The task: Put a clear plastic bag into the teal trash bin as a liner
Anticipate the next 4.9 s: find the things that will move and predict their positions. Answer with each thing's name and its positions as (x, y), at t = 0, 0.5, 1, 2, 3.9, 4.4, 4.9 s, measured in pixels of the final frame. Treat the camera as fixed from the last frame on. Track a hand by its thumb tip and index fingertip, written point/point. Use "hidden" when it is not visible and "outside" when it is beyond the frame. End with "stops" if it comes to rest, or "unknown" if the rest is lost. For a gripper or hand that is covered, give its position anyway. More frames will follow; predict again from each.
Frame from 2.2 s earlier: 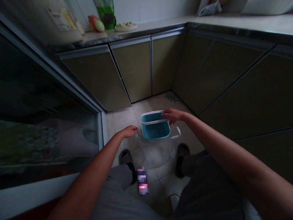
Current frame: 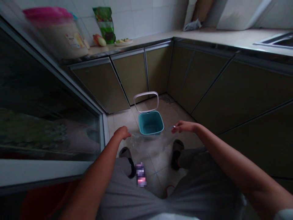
clear plastic bag: (150, 145) hidden hidden (153, 116) (148, 116) (148, 122) (148, 123)

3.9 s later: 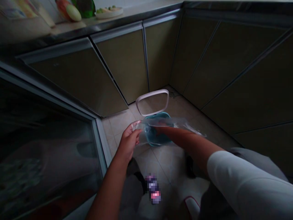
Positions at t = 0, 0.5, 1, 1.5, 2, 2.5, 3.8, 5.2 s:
left hand: (143, 129)/(141, 121) (139, 129)/(138, 127) (133, 129)/(131, 126) (151, 143)/(152, 137) (146, 141)/(146, 140) (147, 149)/(148, 144) (147, 152)/(149, 152) (144, 129)/(144, 129)

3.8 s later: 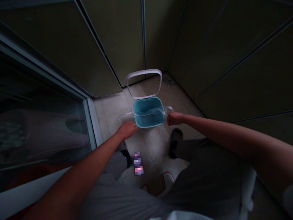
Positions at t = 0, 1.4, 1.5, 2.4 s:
left hand: (134, 132)/(136, 132) (134, 111)/(134, 111) (134, 109)/(134, 110) (131, 102)/(133, 104)
right hand: (170, 125)/(170, 125) (163, 103)/(162, 102) (164, 104)/(162, 102) (160, 97)/(161, 101)

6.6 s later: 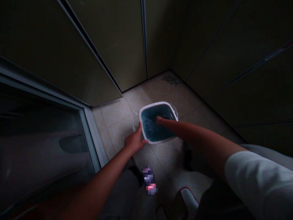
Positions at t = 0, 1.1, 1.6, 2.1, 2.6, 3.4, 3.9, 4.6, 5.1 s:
left hand: (148, 141)/(140, 122) (147, 141)/(140, 122) (148, 141)/(140, 122) (147, 141)/(142, 131) (147, 140)/(142, 146) (152, 154)/(86, 92) (133, 123)/(106, 98) (149, 146)/(151, 142) (148, 147)/(149, 141)

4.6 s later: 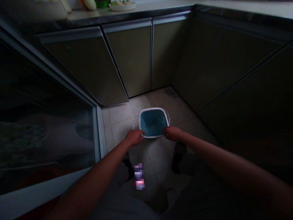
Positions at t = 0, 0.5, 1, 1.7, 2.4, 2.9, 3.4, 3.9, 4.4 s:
white hinged rim of the teal trash bin: (153, 123) (154, 122) (152, 122) (152, 121) (149, 99) stops
left hand: (143, 136)/(145, 135) (142, 139)/(144, 136) (142, 137)/(143, 136) (135, 134)/(135, 133) (140, 133)/(138, 139) (139, 132)/(138, 137) (132, 126)/(131, 128) (133, 126)/(134, 128) (130, 122)/(132, 124)
right hand: (166, 135)/(163, 134) (165, 135)/(162, 135) (165, 134)/(161, 134) (165, 132)/(160, 130) (160, 97)/(159, 91) (162, 99)/(162, 86) (170, 113)/(170, 114) (165, 116)/(166, 118) (169, 113)/(170, 116)

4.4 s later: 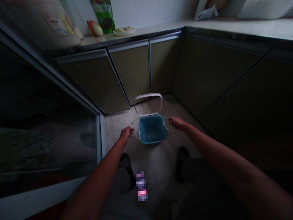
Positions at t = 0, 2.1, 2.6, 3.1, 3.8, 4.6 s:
clear plastic bag: (152, 129) (154, 167) (157, 156) stops
white hinged rim of the teal trash bin: (148, 105) (148, 105) (148, 105) (148, 105) (151, 116) (152, 129)
left hand: (132, 128)/(134, 130) (132, 147)/(132, 149) (133, 139)/(134, 142) (138, 134)/(135, 132) (141, 142)/(141, 139) (145, 142)/(141, 147)
right hand: (168, 119)/(169, 122) (183, 142)/(187, 145) (182, 134)/(186, 137) (170, 119)/(172, 111) (166, 116)/(164, 113) (167, 144)/(172, 147)

